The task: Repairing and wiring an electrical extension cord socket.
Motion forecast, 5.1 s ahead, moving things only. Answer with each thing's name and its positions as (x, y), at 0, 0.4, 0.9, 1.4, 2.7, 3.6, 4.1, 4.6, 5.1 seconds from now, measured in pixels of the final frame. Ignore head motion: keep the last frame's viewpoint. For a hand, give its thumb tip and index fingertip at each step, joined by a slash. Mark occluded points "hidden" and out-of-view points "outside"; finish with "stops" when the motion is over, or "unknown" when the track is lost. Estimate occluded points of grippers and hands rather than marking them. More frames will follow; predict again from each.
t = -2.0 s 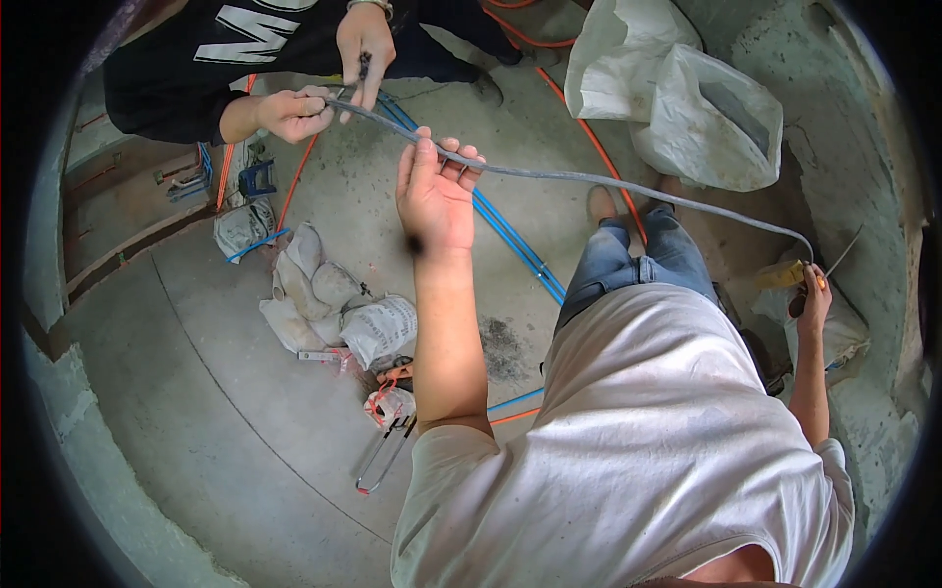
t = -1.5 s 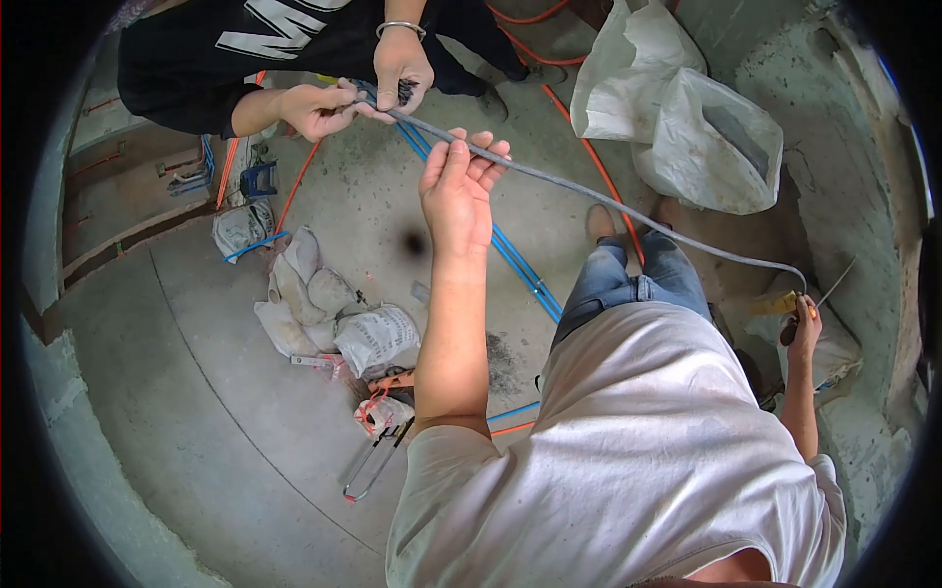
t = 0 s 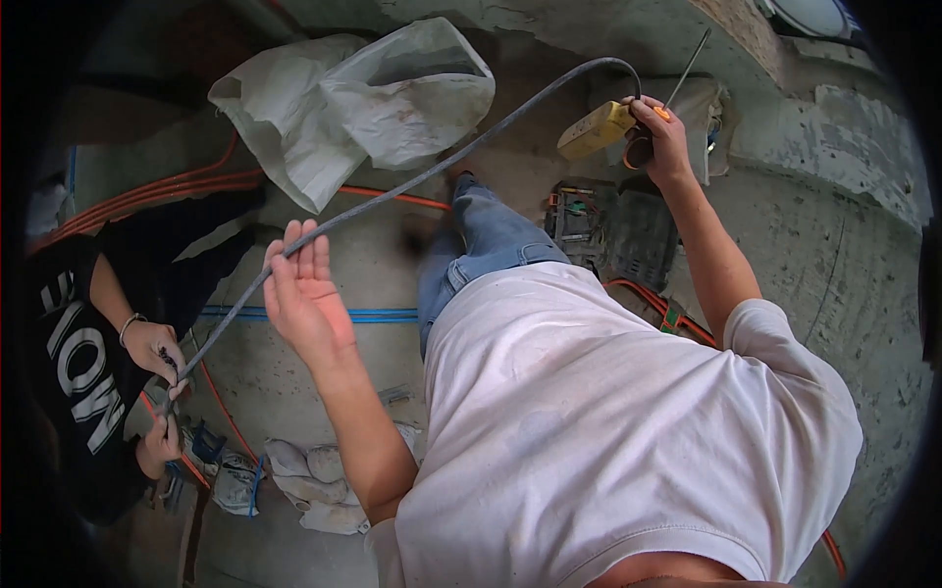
yellow power strip with grey cord: (595, 129) (601, 130) (574, 138) (530, 141) hidden (307, 335) (291, 357) (299, 339) (275, 334)
orange and black screwdriver: (662, 112) (667, 117) (626, 125) (559, 128) (361, 201) (451, 249) (429, 278) (434, 291) (439, 284)
left hand: (272, 260)/(281, 237) (297, 203)/(313, 184) (339, 163)/(353, 148) (234, 205)/(249, 183) (327, 229)/(335, 206) (203, 389)/(210, 368) (205, 397)/(211, 375) (295, 336)/(241, 300) (267, 308)/(242, 284)
right hand: (636, 104)/(630, 101) (640, 109)/(634, 104) (598, 125)/(590, 121) (530, 144)/(530, 139) (343, 234)/(347, 215) (414, 227)/(405, 232) (393, 273)/(393, 272) (403, 269)/(400, 272) (489, 323)/(429, 273)

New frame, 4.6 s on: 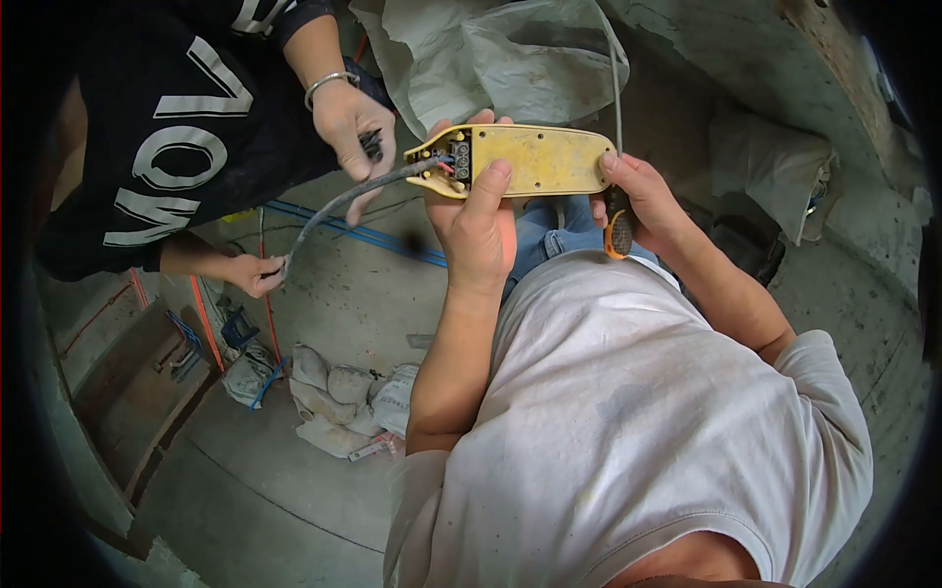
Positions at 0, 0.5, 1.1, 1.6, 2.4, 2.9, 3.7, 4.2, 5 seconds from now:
yellow power strip with grey cord: (518, 160) (485, 152) (446, 206) (438, 183) (524, 65) (569, 49) (537, 50) hidden hidden
orange and black screwdriver: (618, 191) (655, 166) (599, 221) (600, 223) (699, 169) (728, 209) (627, 138) (459, 300) (381, 414)
left hand: (500, 165)/(449, 119) (457, 146)/(432, 121) (444, 192)/(402, 167) (451, 175)/(400, 152) (484, 55)/(475, 52) (534, 68)/(535, 72) (509, 191)/(510, 191) (418, 338)/(417, 319) (419, 440)/(414, 436)
right hand: (606, 158)/(587, 169) (685, 209)/(650, 154) (634, 255)/(604, 214) (631, 259)/(607, 227) (701, 180)/(694, 174) (725, 214)/(720, 210) (636, 149)/(635, 147) (458, 302)/(479, 301) (364, 410)/(370, 404)

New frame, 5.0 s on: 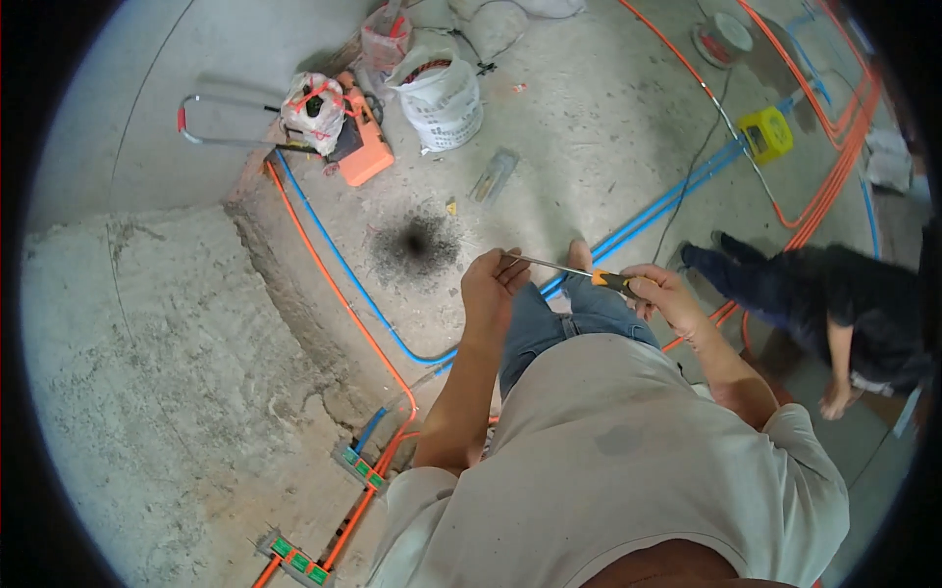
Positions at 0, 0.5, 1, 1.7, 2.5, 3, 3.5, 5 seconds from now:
orange and black screwdriver: (596, 276) (452, 172) (412, 61) (359, 78) (328, 115) (300, 110) (309, 81) (303, 105)
white tool bag with red handles: (313, 112) (313, 112) (313, 112) (313, 112) (315, 102) (301, 96) stops
left hand: (494, 254)/(504, 252) (389, 202)/(398, 201) (343, 150)/(348, 150) (301, 151)/(306, 154) (302, 109)/(301, 109) (252, 88)/(255, 87) (247, 71)/(249, 70) (243, 83)/(244, 85)
right hand: (632, 282)/(621, 277) (479, 146)/(478, 157) (423, 36)/(425, 52) (342, 90)/(346, 92) (319, 114)/(330, 117) (297, 112)/(304, 109) (305, 81)/(307, 78) (312, 98)/(320, 101)

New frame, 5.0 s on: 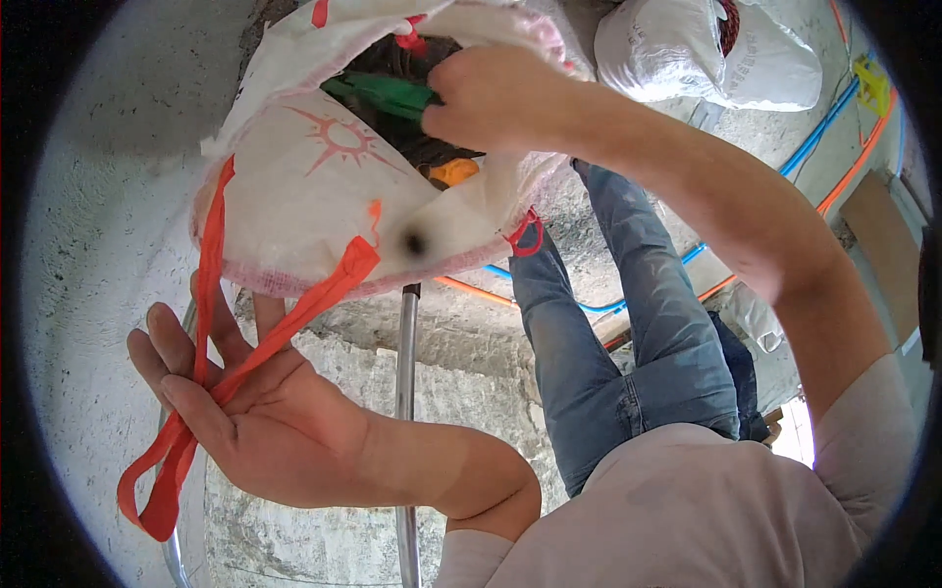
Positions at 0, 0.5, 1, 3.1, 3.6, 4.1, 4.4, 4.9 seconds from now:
white tool bag with red handles: (375, 147) (426, 134) (422, 138) (409, 183) (400, 177) (422, 119) (423, 87) (422, 116)
green pipe cutter: (389, 96) (504, 112) (464, 179) (396, 247) (368, 251) (397, 160) (489, 57) (489, 57)
dark green screwdriver: hidden hidden hidden hidden hidden (525, 116) (684, 138) outside
left hand: (165, 383)/(150, 328) (205, 379)/(182, 325) (430, 220)/(423, 216) (420, 231)/(380, 228) (397, 221)/(360, 216) (411, 167)/(372, 155) (384, 177)/(360, 162) (384, 234)/(356, 221)
right hand: (441, 114)/(458, 105) (577, 176)/(577, 164) (510, 297)/(475, 237) (443, 121)/(443, 124) (461, 120)/(472, 128) (624, 191)/(635, 216) (729, 251)/(720, 274) (556, 24)/(554, 38)

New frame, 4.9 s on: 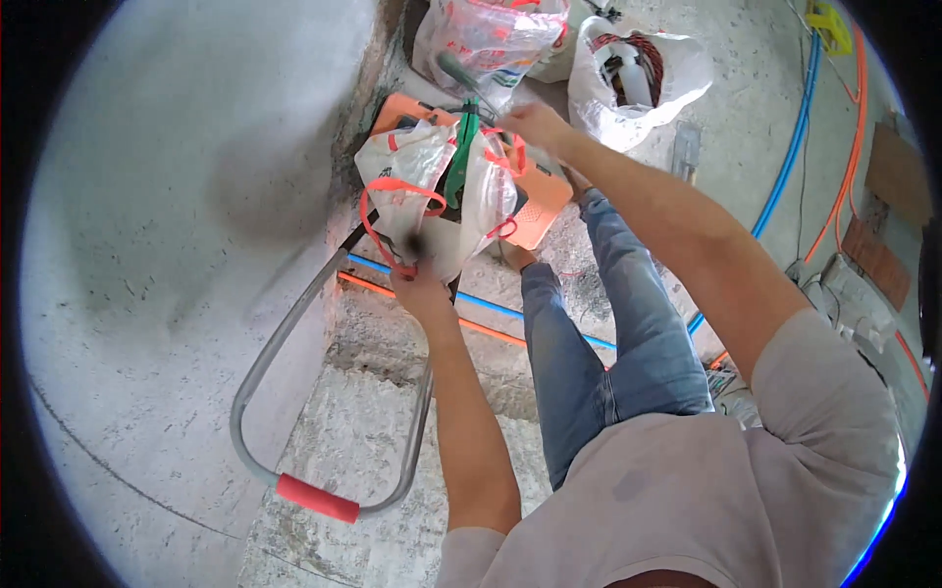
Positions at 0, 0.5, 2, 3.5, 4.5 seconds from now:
white tool bag with red handles: (437, 194) (434, 200) (447, 174) (447, 174) hidden
dark green screwdriver: (469, 82) (445, 94) (769, 388) (797, 350) (798, 252)
left hand: (421, 256)/(408, 253) (413, 257)/(405, 253) (768, 396)/(765, 387) (782, 346)/(778, 346) (734, 188)/(743, 154)
right hand: (496, 124)/(505, 131) (480, 122)/(490, 118) (780, 437)/(772, 419) (801, 369)/(790, 362) (790, 242)/(787, 248)

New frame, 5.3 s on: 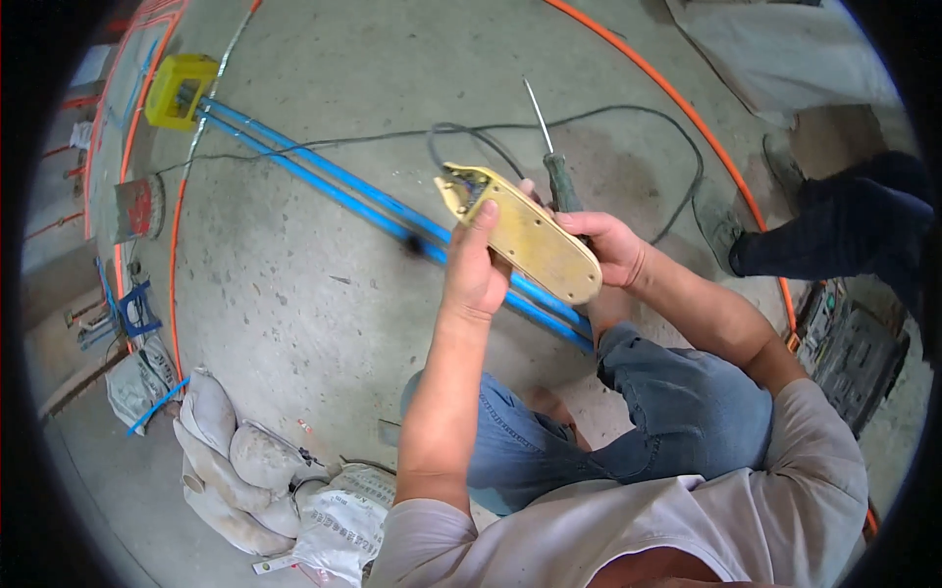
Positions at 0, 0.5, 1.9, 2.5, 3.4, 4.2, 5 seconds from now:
yellow power strip with grey cord: (524, 235) (492, 238) (480, 231) (475, 221) (497, 245) stops
dark green screwdriver: (558, 173) (591, 226) (565, 257) (573, 263) (585, 241) (588, 239) (595, 248)
left hand: (495, 204)/(516, 188) (500, 213)/(480, 194) (487, 204)/(465, 197) (490, 215)/(465, 203) (500, 213)/(482, 206) stops
right hand: (564, 218)/(531, 223) (605, 256)/(611, 220) (595, 264)/(591, 287) (605, 253)/(584, 289) (599, 271)/(614, 237) (602, 269)/(615, 219) (611, 279)/(624, 238)

